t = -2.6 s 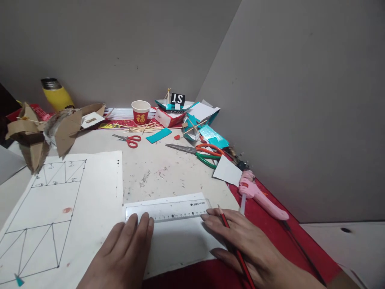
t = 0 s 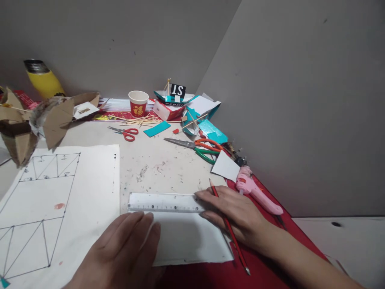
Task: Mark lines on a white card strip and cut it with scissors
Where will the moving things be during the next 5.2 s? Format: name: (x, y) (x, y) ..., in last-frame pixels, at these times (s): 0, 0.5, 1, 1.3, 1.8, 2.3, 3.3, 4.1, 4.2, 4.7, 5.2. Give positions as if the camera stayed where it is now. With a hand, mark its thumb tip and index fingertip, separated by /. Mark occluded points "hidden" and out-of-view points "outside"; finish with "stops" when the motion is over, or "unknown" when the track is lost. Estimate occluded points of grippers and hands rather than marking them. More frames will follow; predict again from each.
red pencil: (229, 226) (234, 226) (242, 234) (244, 237) (248, 244) (248, 244) (244, 240) (244, 237) stops
left hand: (152, 253)/(159, 227) (152, 266)/(154, 217) (154, 267)/(160, 215) (159, 268)/(164, 215) (155, 273)/(162, 221) (160, 274)/(168, 219) (142, 250)/(161, 222) (134, 245)/(159, 213) (134, 244)/(159, 214) (142, 251)/(159, 213) (151, 261)/(159, 214)
right hand: (208, 212)/(197, 195) (215, 212)/(206, 196) (221, 217)/(214, 202) (223, 218)/(216, 204) (226, 221)/(219, 207) stops

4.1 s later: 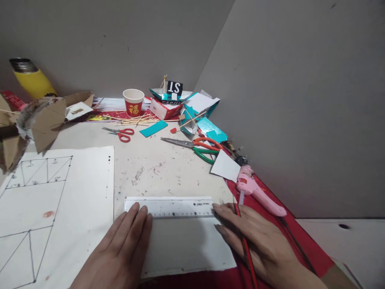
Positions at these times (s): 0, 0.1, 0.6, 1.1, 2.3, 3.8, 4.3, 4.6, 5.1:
red pencil: (245, 245) (246, 245) (245, 244) (244, 244) (246, 259) (242, 251) (242, 252) (244, 253) (246, 262)
left hand: (129, 253)/(155, 219) (129, 253)/(154, 220) (137, 259)/(154, 219) (147, 270)/(155, 220) (155, 273)/(154, 220) (151, 269)/(155, 219) (151, 271)/(155, 219) (151, 274)/(155, 222) (153, 272)/(158, 221)
right hand: (226, 225)/(215, 210) (226, 225)/(215, 211) (225, 225)/(215, 209) (226, 226)/(215, 211) (225, 232)/(215, 216) stops

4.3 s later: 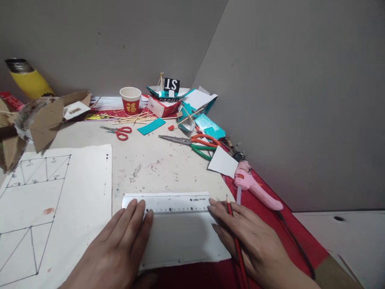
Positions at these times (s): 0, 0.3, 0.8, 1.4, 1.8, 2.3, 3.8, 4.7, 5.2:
red pencil: (237, 244) (238, 245) (240, 253) (241, 254) (240, 253) (240, 254) (240, 254) (242, 255) (239, 249)
left hand: (149, 264)/(152, 214) (149, 267)/(152, 217) (151, 264)/(155, 217) (150, 262)/(156, 215) (151, 264)/(154, 216) (154, 263)/(160, 214) (152, 264)/(159, 216) (149, 264)/(155, 217) (146, 262)/(155, 215)

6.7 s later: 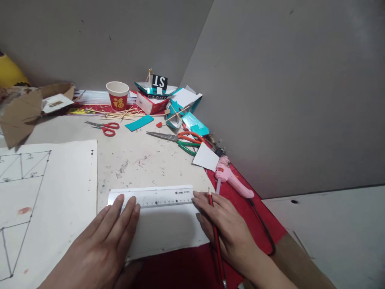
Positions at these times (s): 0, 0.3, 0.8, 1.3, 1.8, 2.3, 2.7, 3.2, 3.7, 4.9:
clear plastic ruler: (152, 197) (151, 197) (151, 197) (152, 199) (149, 199) (147, 203) (146, 203) (152, 201) stops
red pencil: (217, 237) (217, 237) (217, 238) (220, 235) (218, 195) (143, 171) (142, 172) (133, 166) (130, 161) (138, 168)
left hand: (139, 255)/(145, 207) (138, 255)/(145, 207) (138, 256)/(144, 208) (135, 253)/(142, 207) (129, 253)/(139, 211) (145, 256)/(140, 208) (145, 257)/(138, 209) (143, 255)/(139, 210) (132, 249)/(139, 213) (132, 254)/(140, 214)
right hand: (203, 215)/(193, 201) (203, 214)/(193, 201) (203, 214)/(193, 200) (205, 218)/(193, 199) (169, 189)/(154, 198) (116, 177)/(122, 187) (118, 178)/(119, 188) (115, 182)/(115, 190) (119, 181)/(117, 191) (128, 184)/(139, 187)

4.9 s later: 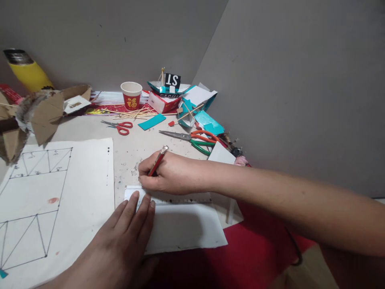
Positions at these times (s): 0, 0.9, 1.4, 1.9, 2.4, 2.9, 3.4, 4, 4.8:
red pencil: (155, 165) (172, 166) (170, 166) (171, 168) (175, 171) (179, 169) (187, 169) (192, 170) (196, 172)
left hand: (148, 248)/(155, 211) (149, 248)/(157, 207) (149, 247)/(158, 209) (151, 247)/(158, 204) (152, 246)/(158, 204) (150, 247)/(157, 206) (151, 245)/(158, 206) (158, 245)/(163, 205) (169, 254)/(165, 205)
right hand: (144, 180)/(157, 183) (155, 178)/(156, 189) (152, 179)/(155, 189) (153, 180)/(156, 190) (158, 184)/(151, 189) (162, 184)/(155, 187) (170, 184)/(162, 188) (173, 186)/(166, 191) (178, 187)/(171, 192)

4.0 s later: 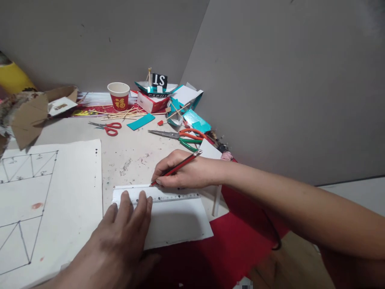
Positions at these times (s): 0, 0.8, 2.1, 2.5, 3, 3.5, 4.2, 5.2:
red pencil: (177, 168) (181, 170) (194, 174) (198, 173) (205, 172) (211, 171) (224, 171) (272, 181)
left hand: (147, 242)/(151, 203) (157, 250)/(154, 203) (159, 247)/(162, 202) (158, 248)/(163, 202) (160, 247)/(165, 200) (161, 247)/(163, 199) (165, 249)/(163, 198) (162, 244)/(162, 199)
right hand: (159, 184)/(153, 189) (164, 185)/(158, 190) (175, 186)/(165, 191) (180, 186)/(170, 190) (184, 185)/(176, 190) (191, 185)/(182, 190) (204, 183)/(195, 188) (230, 172)/(212, 172)

